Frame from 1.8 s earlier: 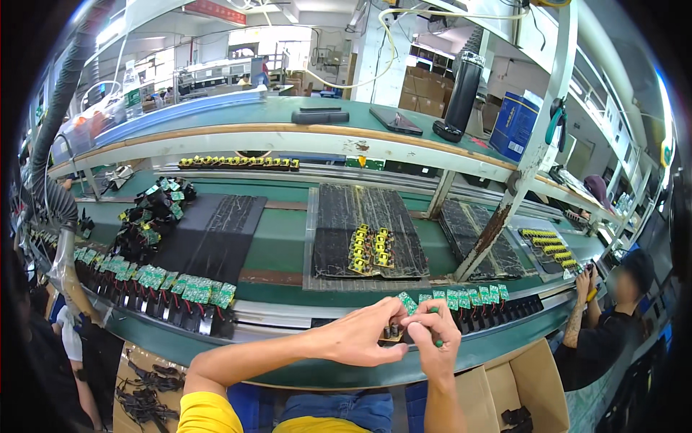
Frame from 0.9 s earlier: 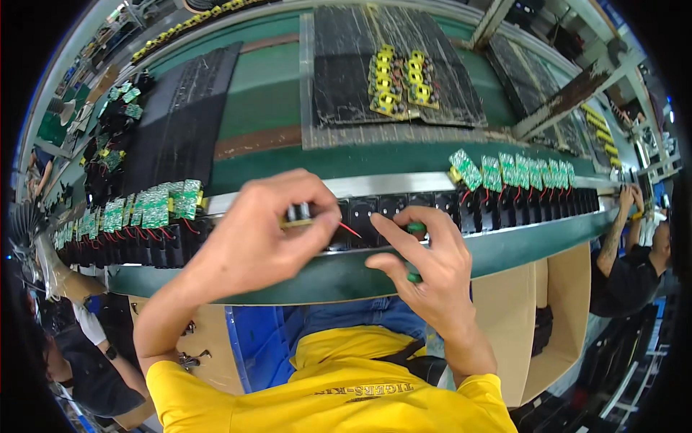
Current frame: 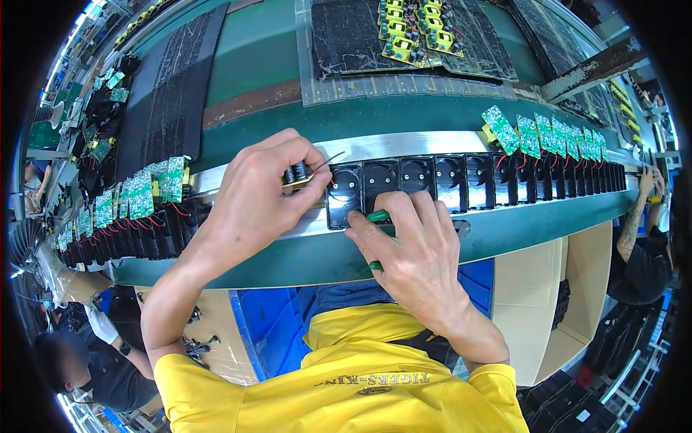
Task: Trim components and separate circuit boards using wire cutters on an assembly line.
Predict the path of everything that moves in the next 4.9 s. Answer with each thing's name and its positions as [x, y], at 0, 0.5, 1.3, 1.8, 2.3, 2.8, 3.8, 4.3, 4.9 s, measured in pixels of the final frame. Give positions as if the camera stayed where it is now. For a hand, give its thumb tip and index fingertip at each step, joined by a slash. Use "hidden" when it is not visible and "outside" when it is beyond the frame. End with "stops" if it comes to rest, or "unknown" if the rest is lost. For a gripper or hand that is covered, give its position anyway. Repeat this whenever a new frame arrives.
green-handled wire cutters: [376, 236] [378, 236] [384, 154] [359, 174] [392, 232] [383, 234] [383, 233] [384, 232] [390, 231]
green and yellow circuit board with wires: [298, 175] [309, 180] [301, 180] [298, 176] [294, 171] [311, 186] [315, 184] stops
left hand: [314, 179]/[313, 176] [318, 185]/[315, 182] [313, 189]/[322, 184] [318, 189]/[322, 182] [326, 186]/[327, 184] [334, 183]/[335, 181] stops
right hand: [360, 231]/[359, 218] [360, 230]/[359, 217] [436, 99]/[375, 112] [379, 109]/[350, 132] [376, 232]/[363, 215] [372, 231]/[362, 219] stops

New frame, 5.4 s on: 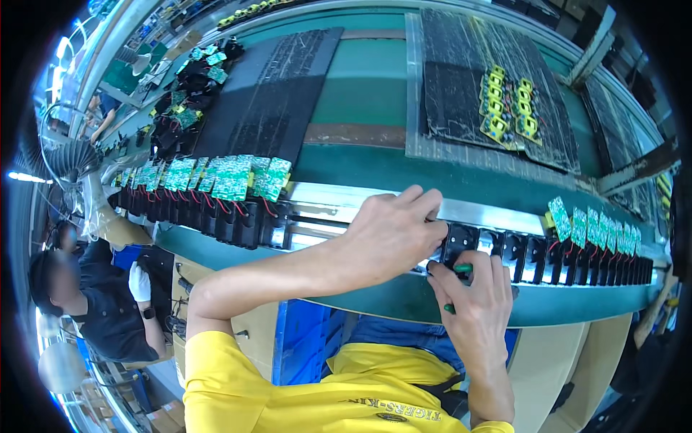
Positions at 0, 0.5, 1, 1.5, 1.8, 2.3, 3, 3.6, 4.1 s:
green-handled wire cutters: [457, 284] [494, 244] [472, 220] [458, 237] [446, 280] [457, 324] [520, 346] [576, 301] [580, 285]
green and yellow circuit board with wires: hidden hidden hidden hidden [418, 227] [429, 182] [299, 175] stops
green and yellow circuit board with wires: [495, 129] [495, 129] [495, 129] [495, 129] [495, 129] [495, 129] [495, 129] [533, 217] [511, 287]
black plastic casing: [435, 249] [429, 247] [429, 247] [429, 247] [424, 242] [422, 250] [357, 233] [298, 219] [298, 219]
left hand: [426, 235]/[427, 233] [425, 236]/[421, 233] [421, 235]/[416, 233] [422, 237]/[420, 232] [415, 233]/[418, 224] [425, 228]/[446, 209] [454, 154]/[470, 136] [518, 226]/[537, 201] [512, 312]/[532, 286]
right hand: [442, 279]/[438, 263] [542, 209]/[501, 214] [490, 189]/[473, 186] [476, 200]/[467, 182] [435, 272]/[434, 256] [418, 319]/[419, 301] [468, 333]/[478, 322] [523, 293]/[540, 264] [541, 296]/[548, 282]

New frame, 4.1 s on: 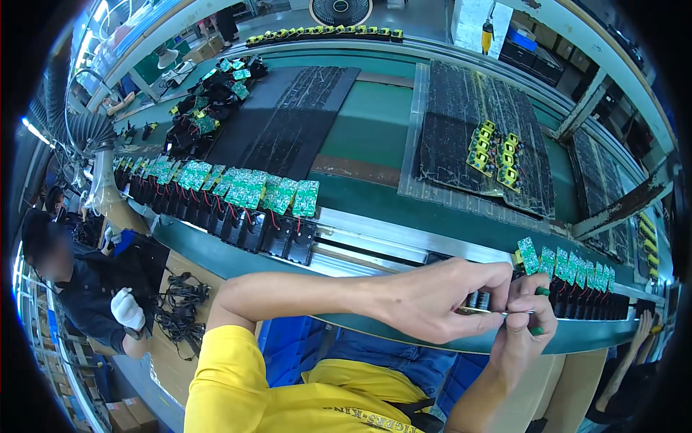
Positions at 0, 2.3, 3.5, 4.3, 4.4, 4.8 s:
green-handled wire cutters: [538, 305] [447, 310] [479, 259] [491, 264] [490, 309] [451, 313]
green and yellow circuit board with wires: [476, 303] [409, 245] [409, 260] [412, 263] stops
black plastic casing: [435, 261] [429, 275] stops
left hand: [476, 325]/[495, 304] [414, 256]/[411, 250] [409, 258]/[417, 259] [414, 261]/[417, 261] [415, 261]/[417, 260] [422, 261]/[427, 259]
right hand: [503, 313]/[510, 303] [430, 302]/[437, 290] [518, 235]/[485, 230] [505, 243]/[494, 224] [476, 279]/[478, 253] [437, 303]/[441, 293]

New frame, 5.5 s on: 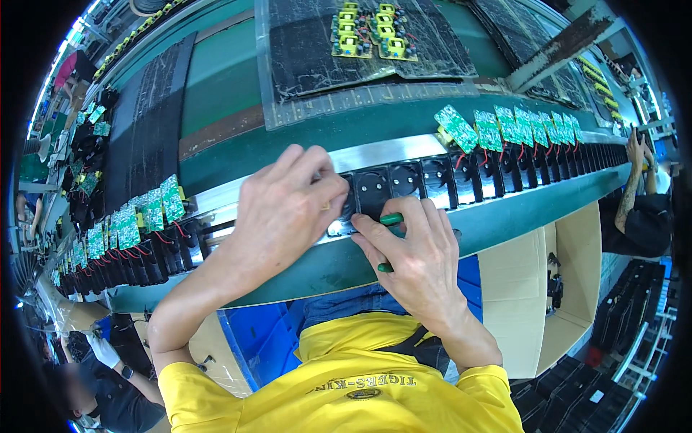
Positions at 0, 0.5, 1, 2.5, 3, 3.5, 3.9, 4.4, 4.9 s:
green-handled wire cutters: [388, 238] [429, 238] [383, 172] [400, 236] [518, 216] [505, 231] [510, 231] [508, 220] [499, 220]
green and yellow circuit board with wires: [322, 201] hidden hidden [334, 137] [191, 183] stops
green and yellow circuit board with wires: [351, 48] [351, 48] [351, 48] [351, 48] [351, 48] [351, 48] [366, 58] [395, 98] [461, 234]
black plastic casing: [341, 206] [344, 214] [344, 214] [347, 223] [214, 242] [215, 235] stops
left hand: [333, 196]/[335, 193] [343, 195]/[337, 196] [339, 199]/[335, 196] [353, 189]/[372, 154] [205, 236]/[219, 218] [355, 68]/[352, 42] [361, 75]/[354, 51] [397, 118]/[403, 43] [435, 231]/[491, 103]
right hand: [370, 235]/[365, 221] [373, 249]/[368, 210] [422, 122]/[373, 133] [384, 237]/[376, 221] [482, 212]/[491, 192] [466, 229]/[471, 207] [468, 232]/[475, 208] [454, 224]/[470, 184] [437, 246]/[448, 183]

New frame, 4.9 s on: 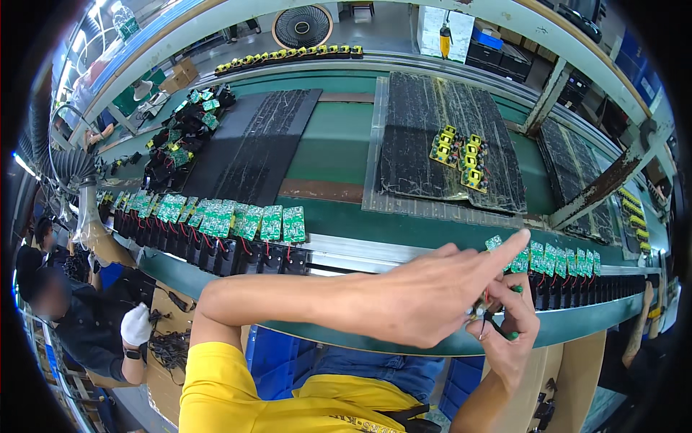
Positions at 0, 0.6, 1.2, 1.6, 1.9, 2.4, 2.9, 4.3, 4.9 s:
green-handled wire cutters: [506, 316] [493, 316] [466, 315] [441, 319] [442, 320] [442, 319] [441, 320] [464, 264] [505, 287]
green and yellow circuit board with wires: [479, 311] [436, 325] [411, 265] [407, 261] [407, 260] [408, 261] [407, 260] [404, 273] [409, 277]
left hand: [461, 314]/[518, 237] [444, 353]/[448, 332] [417, 276]/[415, 273] [409, 271]/[405, 267] [405, 271]/[404, 267] [405, 273]/[404, 269] [405, 272]/[403, 268] [399, 272]/[411, 272] [407, 273]/[411, 273]
right hand: [459, 326]/[479, 285] [440, 333]/[456, 319] [437, 308]/[448, 294] [424, 312]/[430, 301] [423, 312]/[430, 302] [422, 312]/[430, 302] [422, 312]/[430, 302] [497, 241]/[471, 242] [490, 278]/[497, 246]

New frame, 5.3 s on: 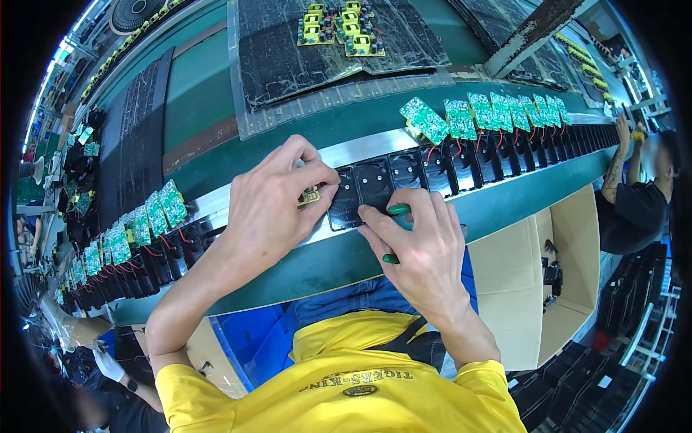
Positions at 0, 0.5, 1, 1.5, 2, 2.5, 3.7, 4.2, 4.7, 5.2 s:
green-handled wire cutters: [396, 228] [394, 229] [392, 227] [379, 161] [362, 178] [388, 230] [504, 192] [497, 210] [459, 203] [483, 206]
green and yellow circuit board with wires: [309, 195] [319, 194] [330, 192] hidden hidden hidden hidden [167, 192] stops
green and yellow circuit board with wires: [364, 47] [364, 47] [364, 47] [364, 47] [364, 47] [364, 47] [364, 47] [366, 55] [393, 198] [335, 218]
black plastic casing: [344, 199] [343, 201] [343, 200] [351, 204] [351, 204] [343, 205] [215, 249] stops
left hand: [321, 189]/[323, 188] [322, 187]/[324, 186] [332, 188]/[329, 188] [333, 191]/[329, 189] [336, 194]/[333, 190] [322, 193]/[334, 173] [270, 129]/[283, 94] [360, 60]/[367, 41] [382, 221]/[439, 134] [380, 237]/[391, 204]
right hand: [373, 225]/[368, 211] [371, 227]/[366, 212] [371, 229]/[362, 203] [410, 107]/[362, 115] [386, 122]/[359, 132] [369, 231]/[355, 208] [464, 182]/[473, 163] [450, 207]/[460, 181] [411, 216]/[402, 190] [399, 229]/[411, 205]

